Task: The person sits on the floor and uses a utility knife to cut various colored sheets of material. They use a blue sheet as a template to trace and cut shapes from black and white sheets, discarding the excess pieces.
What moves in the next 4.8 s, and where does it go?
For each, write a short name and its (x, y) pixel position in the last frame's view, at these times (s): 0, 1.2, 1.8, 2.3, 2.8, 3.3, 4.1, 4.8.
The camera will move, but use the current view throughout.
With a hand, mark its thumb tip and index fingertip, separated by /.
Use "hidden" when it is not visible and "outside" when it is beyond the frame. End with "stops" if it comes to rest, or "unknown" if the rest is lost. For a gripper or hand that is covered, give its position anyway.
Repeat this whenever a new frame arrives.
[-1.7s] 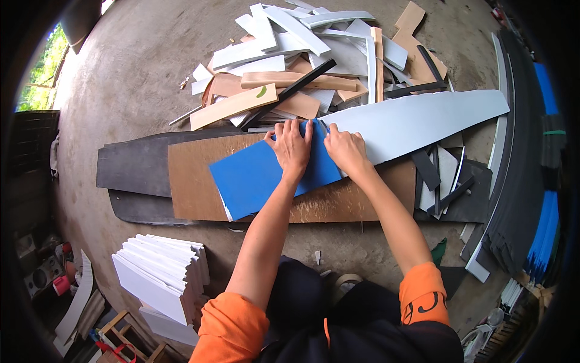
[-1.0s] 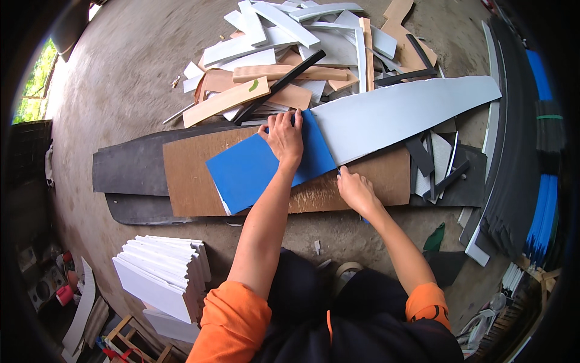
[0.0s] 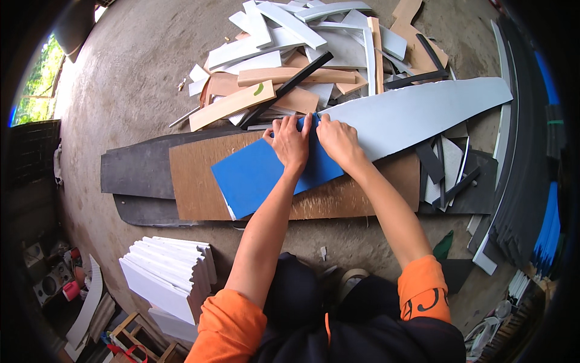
blue rectangular template sheet: (268, 167) (268, 167) (268, 167) (268, 167) (269, 168) (193, 137) stops
blue utility knife: (330, 136) (347, 144) (340, 150) (361, 208) (362, 167) (359, 168) (397, 177) (366, 230)
long white foam sheet: (411, 114) (411, 114) (411, 114) (411, 114) (411, 114) (411, 114) (442, 128) (454, 150)
white rectangular foam piece: hidden hidden hidden hidden hidden (283, 163) (277, 174) (283, 189)
left hand: (309, 117)/(298, 121) (301, 115)/(296, 120) (302, 114)/(297, 120) (302, 113)/(297, 117) (332, 160)/(324, 126) (241, 139)/(243, 122) (346, 167)/(345, 140) (338, 212)/(350, 206)
right hand: (321, 126)/(328, 126) (341, 145)/(349, 147) (323, 128)/(328, 131) (348, 187)/(354, 188) (356, 152)/(362, 152) (354, 154)/(361, 150) (393, 173)/(397, 163) (362, 235)/(368, 233)

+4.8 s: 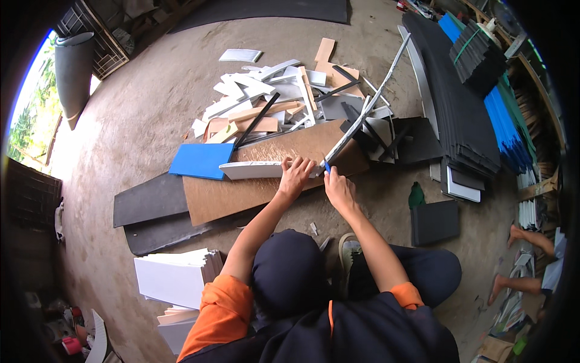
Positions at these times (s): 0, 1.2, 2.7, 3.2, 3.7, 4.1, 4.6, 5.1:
blue utility knife: (329, 172) (322, 171) (321, 163) (330, 178) (335, 162) (331, 153) (333, 166) (324, 167)
long white foam sheet: (368, 109) (352, 109) (341, 104) (337, 103) (342, 105) (347, 103) (351, 105) (352, 104)
white rectangular foam piece: (268, 170) (265, 166) (265, 163) (264, 162) (264, 165) (264, 164) (265, 159) (265, 157)
left hand: (308, 171)/(313, 163) (304, 168)/(310, 160) (310, 161)/(308, 153) (309, 156)/(305, 148) (314, 160)/(303, 151) (315, 159)/(309, 153) (312, 153)/(312, 148) (307, 149)/(311, 143)
right hand: (327, 174)/(333, 176) (322, 174)/(327, 177) (321, 164)/(325, 167) (330, 177)/(334, 181) (331, 170)/(339, 165) (327, 161)/(336, 151) (333, 175)/(337, 163) (327, 176)/(331, 167)

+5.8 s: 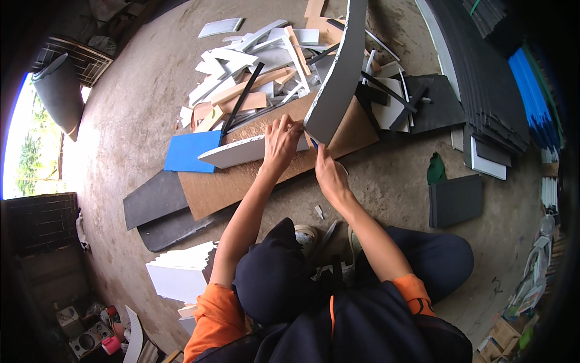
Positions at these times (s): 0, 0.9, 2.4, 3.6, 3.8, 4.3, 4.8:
blue rectangular template sheet: (191, 152) (191, 152) (191, 152) (191, 152) (193, 153) (208, 138) (269, 141)
blue utility knife: (316, 146) (324, 154) (373, 111) (341, 121) (349, 120) stops
white rectangular foam piece: (250, 151) (251, 152) (252, 103) (290, 138) (288, 140) (279, 168) (279, 168)
left hand: (299, 133)/(302, 122) (299, 134)/(299, 124) (196, 136)/(201, 125) (240, 168)/(229, 161) (220, 168)/(206, 173) (237, 150)/(229, 153) (225, 158)/(222, 152)
right hand: (322, 159)/(324, 145) (330, 160)/(332, 157) (361, 110)/(364, 107) (334, 126)/(340, 111) (278, 136)/(279, 120) (238, 140)/(245, 131) (315, 132)/(317, 122)

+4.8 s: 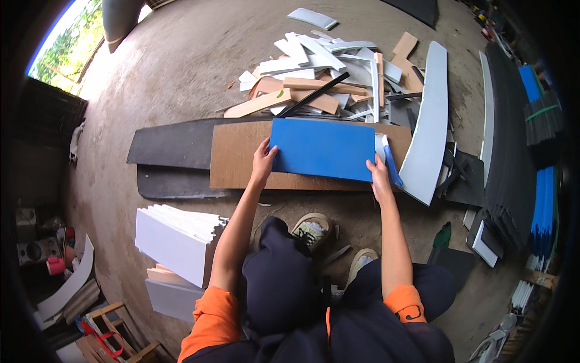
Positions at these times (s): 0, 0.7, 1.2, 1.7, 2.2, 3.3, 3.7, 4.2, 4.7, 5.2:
blue rectangular template sheet: (323, 149) (329, 147) (325, 147) (325, 152) (325, 153) (334, 150) (334, 150) (332, 151) (334, 150) (339, 150)
left hand: (274, 144)/(270, 136) (285, 146)/(279, 136) (282, 154)/(277, 142) (278, 166)/(277, 150) (281, 164)/(278, 146) (286, 159)/(288, 140) (286, 160)/(288, 138) (284, 161)/(288, 135) (280, 160)/(285, 134) (282, 154)/(290, 130)
right hand: (366, 161)/(369, 152) (376, 168)/(379, 161) (372, 166)/(374, 157) (373, 165)/(376, 157) (373, 166)/(376, 160) (375, 168)/(381, 161) (375, 169)/(381, 161) (374, 169)/(380, 160) (375, 169)/(376, 160) (377, 171)/(379, 164)

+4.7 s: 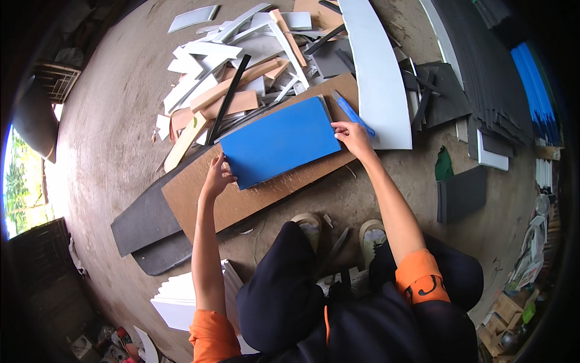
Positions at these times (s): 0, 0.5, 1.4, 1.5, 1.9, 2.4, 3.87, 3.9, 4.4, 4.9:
blue utility knife: (353, 114) (353, 114) (353, 108) (355, 115) (335, 121) (344, 156) (352, 174) (352, 175) (339, 122) (347, 159)
left hand: (235, 180)/(226, 151) (234, 173)/(228, 144) (325, 127)/(312, 103) (326, 125)/(315, 101) (318, 109)/(314, 100) stops
right hand: (336, 136)/(332, 124) (339, 137)/(338, 128) (351, 116)/(358, 111) (349, 117)/(356, 114) (331, 117)/(338, 118) (342, 154)/(347, 154) (349, 175)/(354, 175) (349, 176)/(354, 176) (335, 115)/(341, 118) (342, 154)/(347, 155)

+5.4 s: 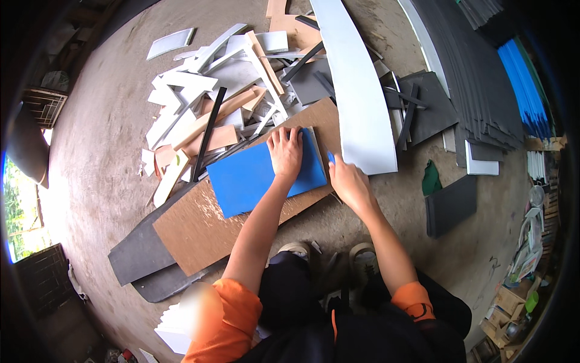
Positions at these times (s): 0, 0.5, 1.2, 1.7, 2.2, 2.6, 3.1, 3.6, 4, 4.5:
blue rectangular template sheet: (263, 173) (263, 173) (263, 173) (263, 173) (263, 174) (255, 174) (228, 199) (248, 228) stops
blue utility knife: (334, 165) (321, 144) (335, 191) (346, 194) (324, 159) (319, 151) (382, 109) (470, 154) (458, 162) (407, 148)
white rectangular foam piece: hidden hidden hidden hidden hidden (303, 150) (332, 142) (373, 176) (339, 206) (275, 154)
left hand: (301, 136)/(299, 127) (303, 135)/(300, 128) (302, 135)/(300, 128) (303, 137)/(291, 122) (308, 200)/(295, 159) (302, 194)/(303, 162) (262, 199)/(270, 177) (268, 175)/(235, 123) (327, 200)/(302, 132) (290, 141)/(283, 125)
right hand: (332, 165)/(338, 167) (314, 137)/(321, 139) (329, 180)/(333, 178) (337, 184)/(346, 185) (318, 153)/(324, 148) (302, 149)/(312, 144) (358, 120)/(371, 102) (451, 156)/(463, 139) (438, 164)/(449, 153) (398, 138)/(401, 135)

